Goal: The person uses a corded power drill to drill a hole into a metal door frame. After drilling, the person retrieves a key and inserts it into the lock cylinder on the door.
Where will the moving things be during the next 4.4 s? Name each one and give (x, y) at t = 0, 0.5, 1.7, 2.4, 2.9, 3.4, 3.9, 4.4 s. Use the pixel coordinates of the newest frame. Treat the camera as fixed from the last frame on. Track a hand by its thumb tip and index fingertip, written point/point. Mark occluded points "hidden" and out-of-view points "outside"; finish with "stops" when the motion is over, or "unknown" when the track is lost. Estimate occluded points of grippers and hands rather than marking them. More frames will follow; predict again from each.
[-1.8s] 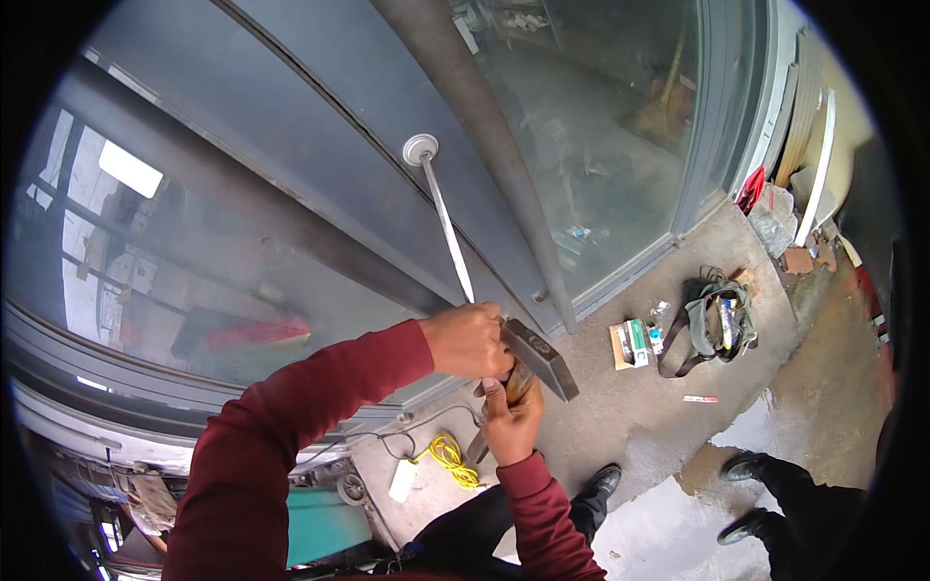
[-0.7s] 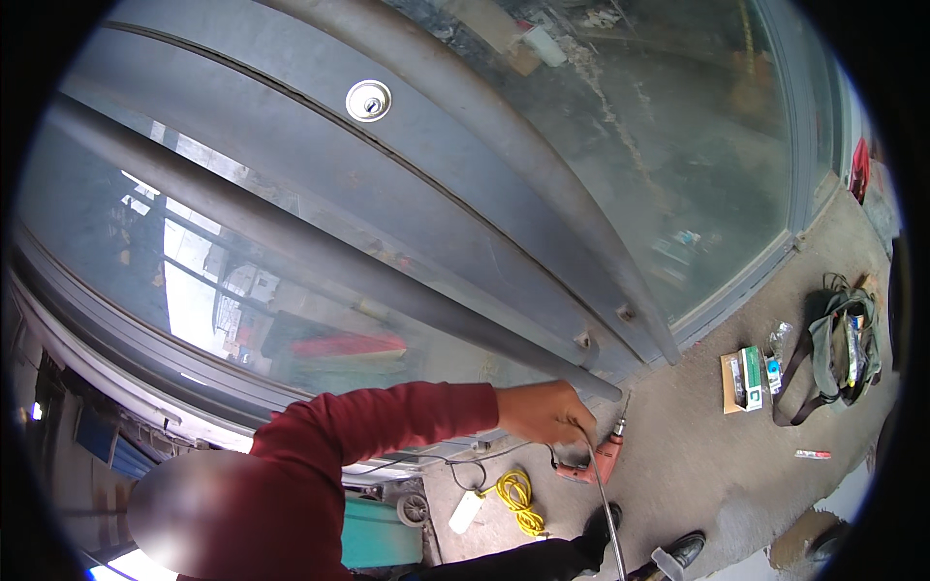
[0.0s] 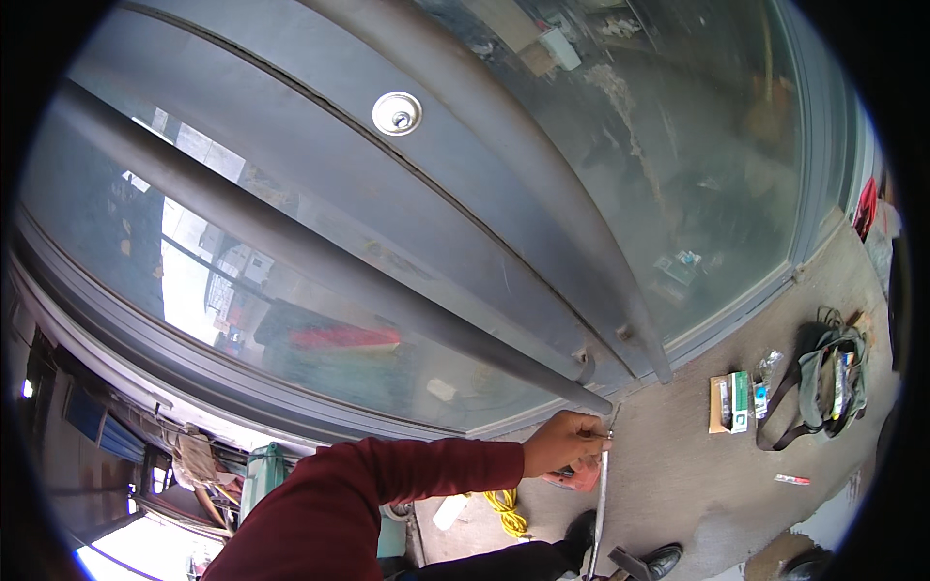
red corded power drill: (584, 478) (584, 478) (591, 464) (591, 482) (545, 560) outside (245, 580) (286, 374)
wooden-handled hammer: (626, 565) (633, 570) (710, 460) (714, 461) (712, 472) stops
long metal rod: (600, 508) (592, 517) (698, 423) (703, 430) (703, 430) (703, 430) hidden hidden
left hand: (609, 445)/(602, 450) (587, 442)/(574, 447) (585, 481)/(566, 458) (589, 500)/(585, 477) (565, 557)/(571, 527) outside/(567, 554) (432, 300)/(588, 342) (430, 231)/(569, 302)
right hand: outside outside (698, 472)/(703, 474) (680, 497)/(709, 480) outside outside outside/(494, 560) (447, 554)/(476, 501)

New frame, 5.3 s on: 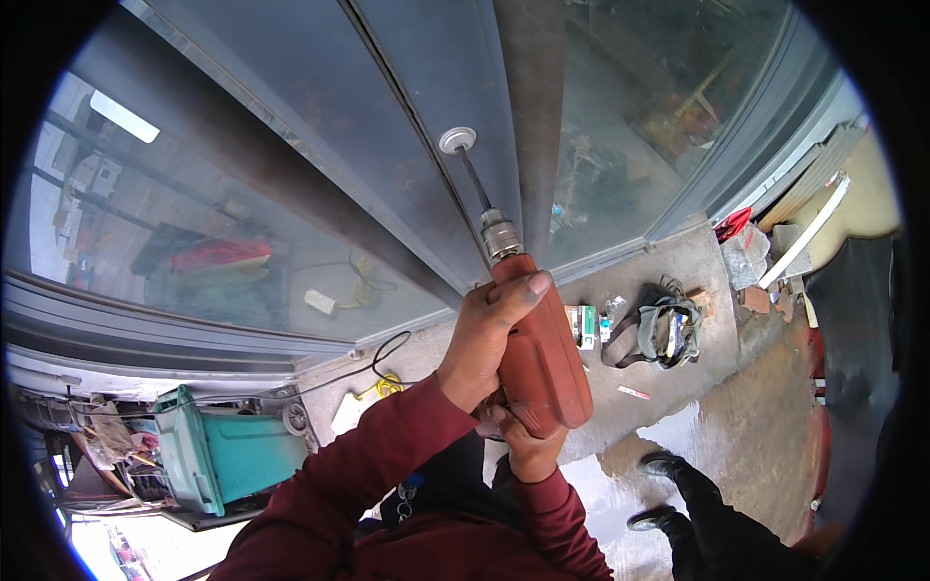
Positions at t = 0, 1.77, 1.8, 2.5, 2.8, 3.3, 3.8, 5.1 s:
red corded power drill: (538, 341) (534, 343) (534, 343) (526, 345) (527, 345) (523, 352) (529, 352) (526, 385)
left hand: (535, 273)/(544, 284) (522, 263)/(533, 272) (522, 263)/(533, 272) (511, 263)/(536, 277) (499, 260)/(542, 285) (466, 281)/(543, 290) (472, 281)/(548, 287) (542, 323)/(538, 330)
right hand: (497, 405)/(504, 378) (490, 414)/(515, 360) (491, 414)/(515, 361) (492, 404)/(519, 360) (497, 414)/(529, 373) (515, 424)/(556, 359) (534, 417)/(572, 352) (472, 452)/(503, 397)

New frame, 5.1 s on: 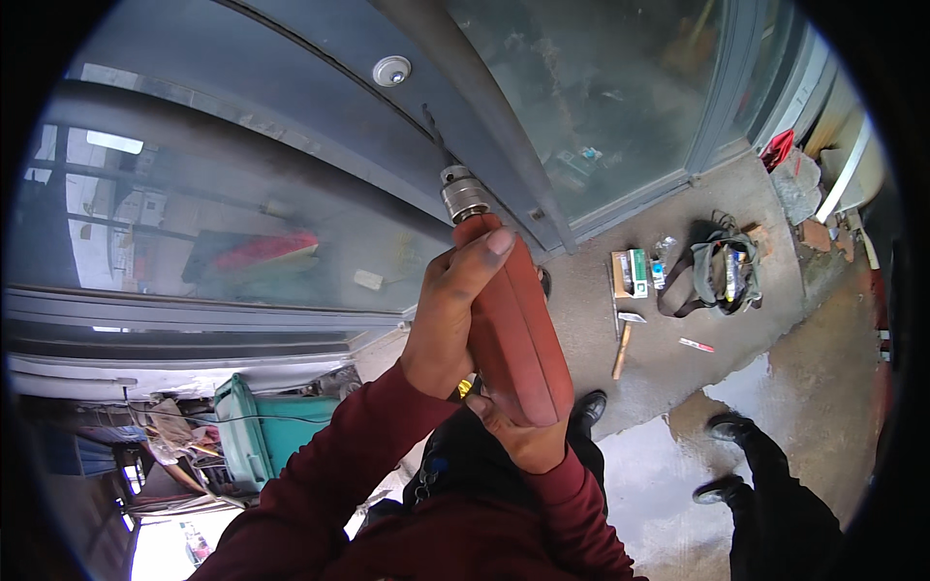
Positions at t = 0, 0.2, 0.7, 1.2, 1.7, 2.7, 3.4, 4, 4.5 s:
red corded power drill: (513, 320) (508, 305) (492, 278) (495, 270) (498, 268) (497, 268) (496, 264) (495, 257) (489, 256)
left hand: (495, 231)/(517, 251) (498, 216)/(515, 238) (465, 184)/(487, 202) (466, 182)/(485, 194) (469, 179)/(491, 199) (469, 174)/(491, 192) (485, 184)/(494, 198) (494, 191)/(495, 199) (491, 192)/(490, 201)
right hand: (467, 405)/(500, 340) (469, 390)/(492, 327) (458, 367)/(476, 295) (459, 360)/(474, 298) (469, 350)/(471, 320) (468, 338)/(476, 283) (454, 332)/(475, 285) (456, 326)/(470, 278) (448, 327)/(462, 279)

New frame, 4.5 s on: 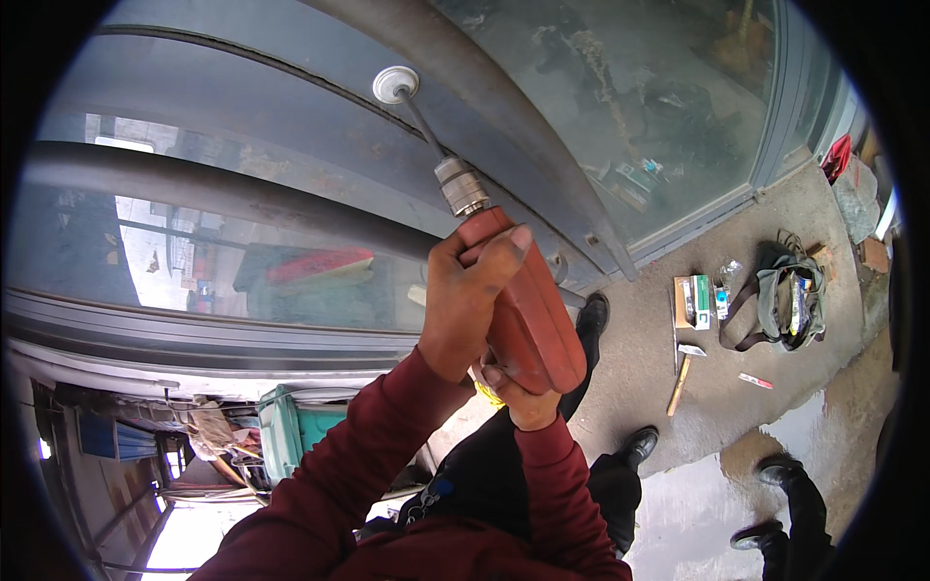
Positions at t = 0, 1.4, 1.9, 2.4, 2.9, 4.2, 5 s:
right hand: (479, 376)/(498, 323) (478, 370)/(496, 316) (478, 372)/(497, 316) (480, 372)/(503, 311) (484, 377)/(507, 310) (488, 372)/(508, 312) (496, 364)/(507, 316)

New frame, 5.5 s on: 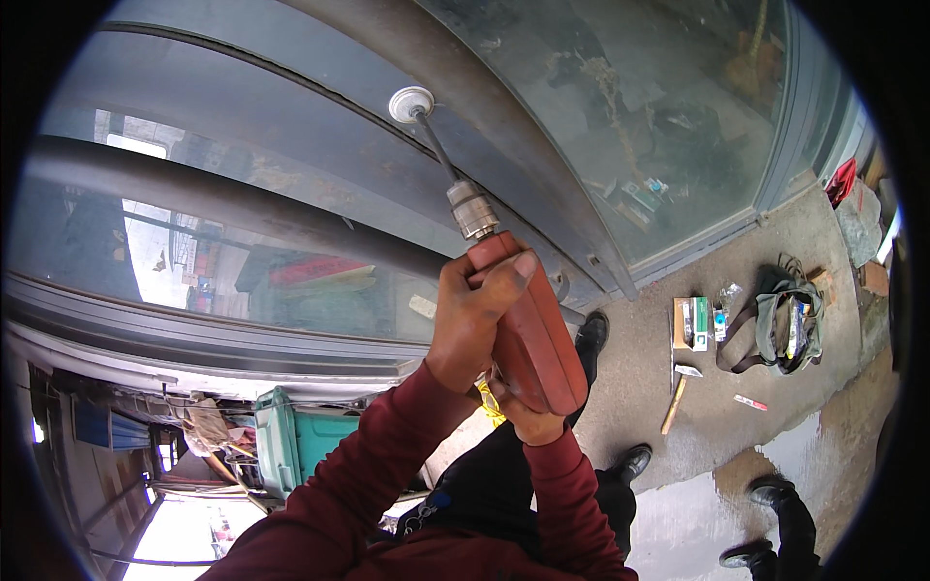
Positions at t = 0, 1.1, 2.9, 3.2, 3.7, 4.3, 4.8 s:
red corded power drill: (529, 325) (543, 329) (596, 322) (589, 322) (593, 333) (569, 323) (553, 290)
left hand: (523, 259)/(529, 257) (526, 256)/(539, 257) (505, 174)/(577, 200) (472, 184)/(553, 200) (463, 190)/(554, 206) (451, 185)/(539, 198) (397, 153)/(512, 142)
right hand: (485, 388)/(510, 330) (504, 394)/(521, 348) (566, 453)/(600, 418) (579, 452)/(618, 403) (580, 467)/(622, 421) (561, 455)/(593, 414) (566, 460)/(614, 406)

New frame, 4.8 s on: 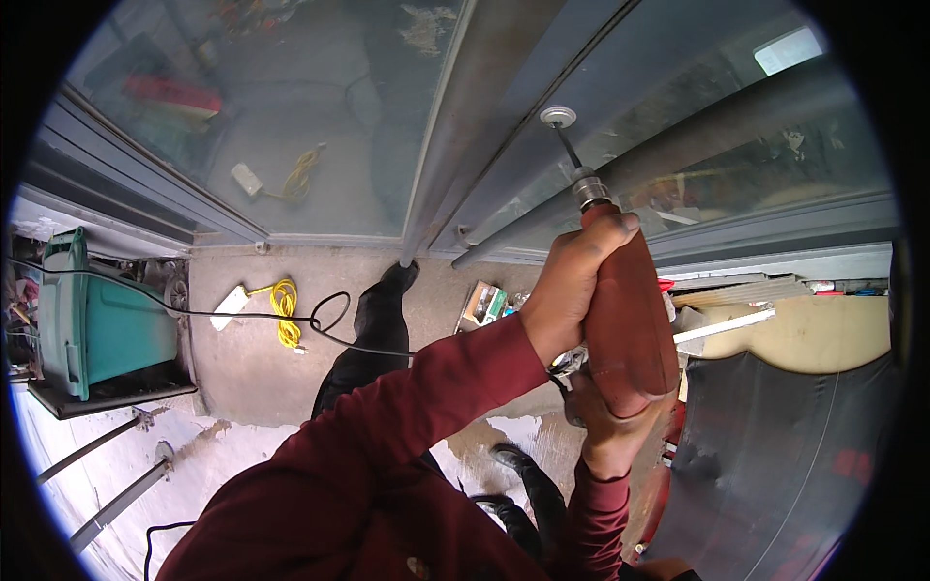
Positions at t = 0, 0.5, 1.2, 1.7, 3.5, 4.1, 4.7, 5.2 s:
red corded power drill: (626, 308) (649, 300) (651, 299) (645, 299) (639, 300) stops
left hand: (625, 213)/(635, 237) (636, 198)/(650, 227) (634, 192)/(648, 219) (628, 188)/(644, 215) (618, 184)/(643, 217) stops
right hand: (573, 376)/(597, 354) (600, 378)/(633, 345) (608, 374)/(644, 338) (599, 376)/(631, 342) (585, 375)/(627, 344) (591, 374)/(620, 340) stops

